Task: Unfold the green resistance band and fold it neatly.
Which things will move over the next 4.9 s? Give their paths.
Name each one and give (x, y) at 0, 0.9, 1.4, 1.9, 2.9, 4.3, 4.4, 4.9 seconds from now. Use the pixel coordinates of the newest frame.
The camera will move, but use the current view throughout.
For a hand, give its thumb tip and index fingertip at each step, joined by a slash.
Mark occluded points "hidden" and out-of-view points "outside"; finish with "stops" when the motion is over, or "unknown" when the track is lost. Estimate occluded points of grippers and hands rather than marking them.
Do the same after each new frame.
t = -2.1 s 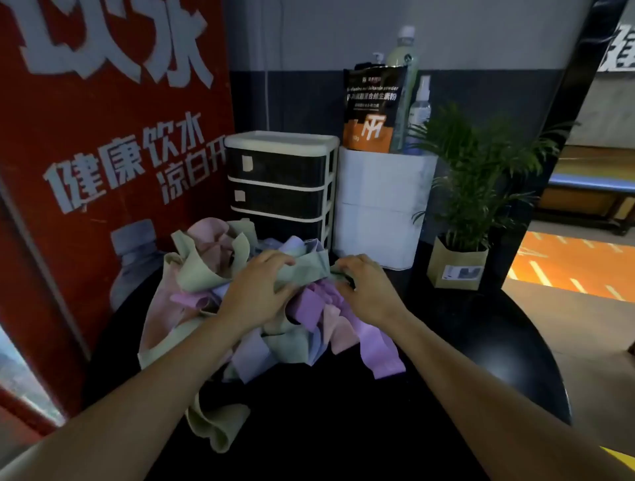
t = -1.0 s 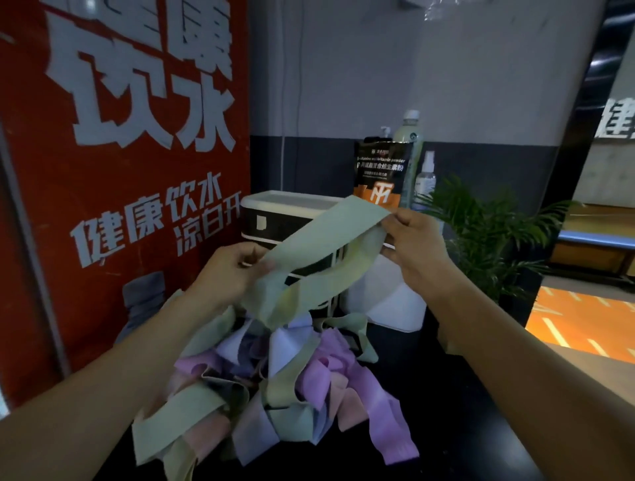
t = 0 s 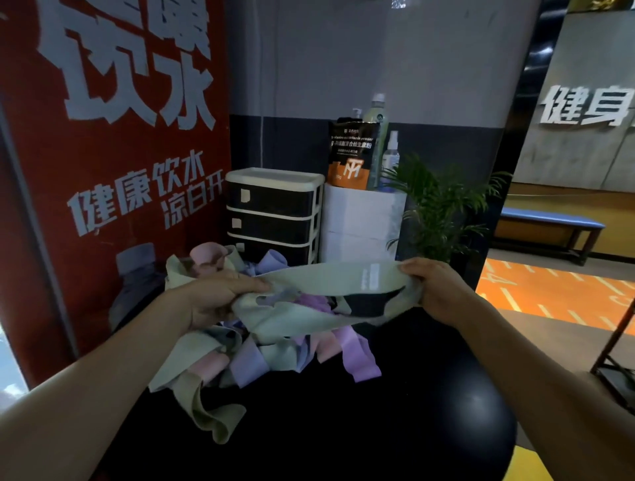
green resistance band: (327, 281) (344, 388) (356, 375) (419, 339) (412, 337) stops
green resistance band: (329, 286) (329, 286) (329, 286) (329, 286) (338, 302) (345, 235) (347, 237) (352, 261)
left hand: (271, 285)/(264, 289) (273, 383)/(274, 368) (288, 380)/(273, 378) (350, 302)/(347, 305) (344, 292)/(343, 281) (326, 188)/(332, 179) (333, 185)/(339, 180) (375, 213)/(372, 214)
right hand: (397, 267)/(397, 268) (425, 380)/(422, 373) (439, 367)/(438, 367) (502, 350)/(500, 348) (435, 316)/(439, 312) (345, 191)/(344, 182) (348, 189)/(354, 179) (374, 190)/(380, 190)

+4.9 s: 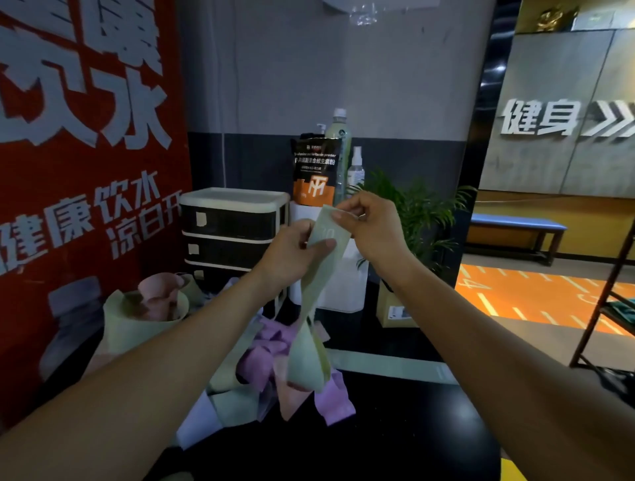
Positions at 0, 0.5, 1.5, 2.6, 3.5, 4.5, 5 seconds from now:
green resistance band: (316, 288) (334, 291) (360, 337) (383, 326) (393, 367) (392, 362) (409, 367)
left hand: (334, 237)/(332, 238) (335, 304)/(321, 299) (309, 311)/(307, 315) (328, 288)/(326, 283) (320, 355)/(321, 350) (322, 359)/(325, 348) (298, 333)/(305, 322)
right hand: (333, 212)/(337, 213) (384, 232)/(384, 235) (389, 269)/(392, 270) (449, 366)/(445, 366) (467, 370)/(464, 356) (417, 369)/(408, 362) (358, 351)/(350, 334)

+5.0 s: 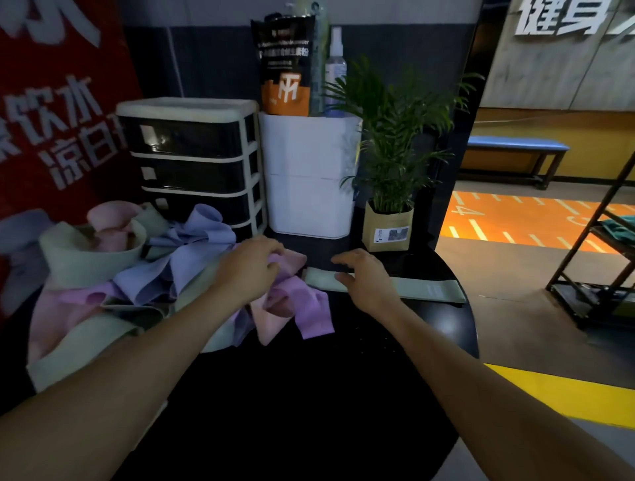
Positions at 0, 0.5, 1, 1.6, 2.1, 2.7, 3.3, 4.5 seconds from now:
green resistance band: (196, 284) (197, 293) (204, 250) (238, 222) (262, 224) (294, 243) (348, 255) (380, 283)
left hand: (274, 258)/(281, 248) (180, 290)/(182, 272) (173, 246)/(179, 248) (221, 196)/(197, 172) (229, 203)/(226, 198) (253, 229)/(250, 222) (279, 232)/(270, 228) (320, 289)/(319, 265)
right hand: (339, 275)/(332, 258) (197, 298)/(212, 296) (209, 221)/(206, 214) (252, 172)/(236, 166) (275, 214)/(272, 219) (353, 251)/(332, 249) (428, 276)/(434, 277) (406, 290)/(412, 269)

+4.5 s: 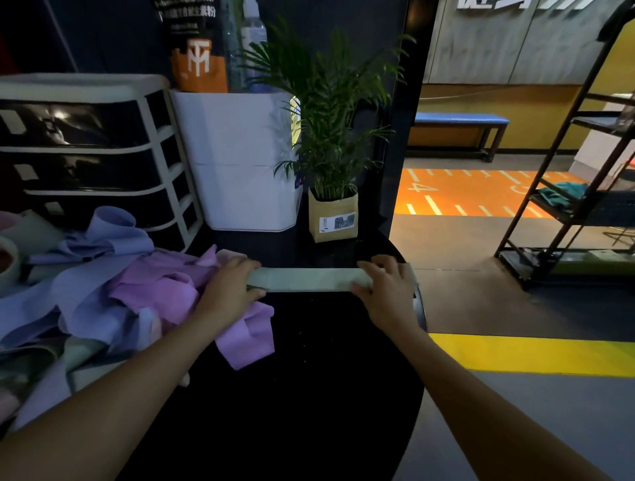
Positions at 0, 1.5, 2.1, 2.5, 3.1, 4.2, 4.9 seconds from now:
green resistance band: (94, 372) (94, 390) (48, 343) (67, 265) (105, 262) (58, 382) (123, 301)
lavender-blue resistance band: (45, 395) hidden (52, 413) (69, 321) (93, 298) (74, 419) (86, 371)
left hand: (260, 292)/(258, 264) (72, 386)/(83, 352) (11, 372)/(48, 330) outside outside (24, 413)/(8, 417) outside
right hand: (353, 283)/(359, 259) (122, 370)/(119, 335) (72, 307)/(64, 311) (127, 186)/(115, 196) (217, 201)/(205, 214) (85, 380)/(79, 344) (170, 185)/(146, 199)

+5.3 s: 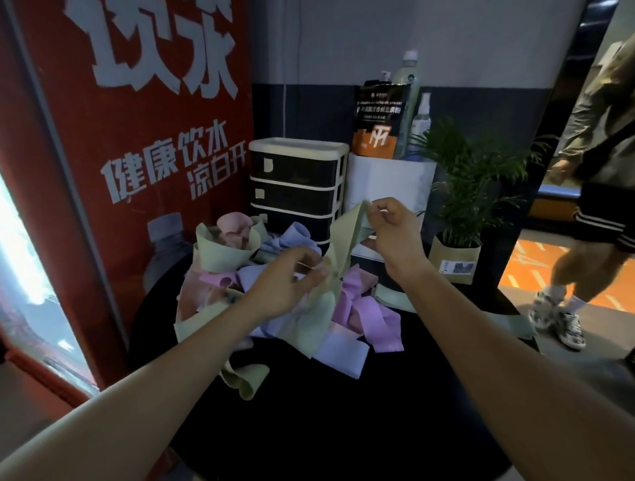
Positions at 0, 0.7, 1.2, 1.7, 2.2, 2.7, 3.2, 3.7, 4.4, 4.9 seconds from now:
green resistance band: (327, 283) (363, 298) (377, 320) (366, 319) (359, 313) (357, 314) (337, 300) (335, 291) (346, 320) (359, 317)
lavender-blue resistance band: (337, 350) (353, 353) (341, 343) (274, 300) (282, 334) stops
left hand: (328, 270)/(323, 264) (327, 296)/(331, 311) (337, 340)/(338, 333) (282, 260)/(277, 259) (370, 280)/(362, 283) (358, 233)/(368, 243) (287, 228)/(300, 233) (270, 248)/(275, 254) (276, 282)/(276, 285) (292, 272)/(287, 268)
right hand: (367, 208)/(366, 217) (424, 261)/(420, 265) (433, 287)/(427, 288) (427, 284)/(419, 283) (422, 248)/(419, 247) (358, 287)/(355, 287) (387, 301)/(388, 308) (407, 307)/(408, 313) (408, 326)/(420, 339) (425, 348)/(429, 351)

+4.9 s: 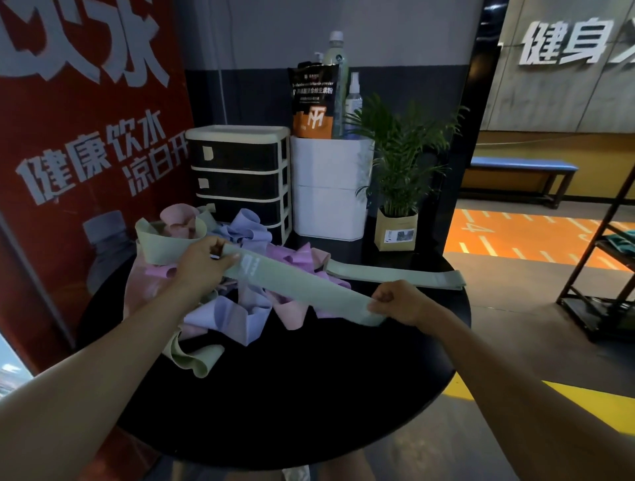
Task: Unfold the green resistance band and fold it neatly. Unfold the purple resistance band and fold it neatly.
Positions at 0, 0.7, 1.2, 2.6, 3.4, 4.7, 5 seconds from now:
green resistance band: (306, 288) (349, 254) (385, 230) (387, 269) (385, 268) (382, 273) (382, 273)
green resistance band: (155, 318) (155, 318) (155, 318) (155, 318) (155, 318) (185, 308) (192, 305)
left hand: (237, 253)/(232, 251) (346, 209)/(339, 196) (365, 270)/(365, 260) (337, 272)/(334, 255) (335, 269)/(336, 254) (174, 319)/(168, 298) (170, 293)/(171, 292)
right hand: (368, 307)/(370, 309) (343, 219)/(345, 204) (408, 186)/(412, 182) (429, 275)/(435, 259) (398, 279)/(391, 270) (209, 300)/(208, 290) (216, 292)/(217, 286)

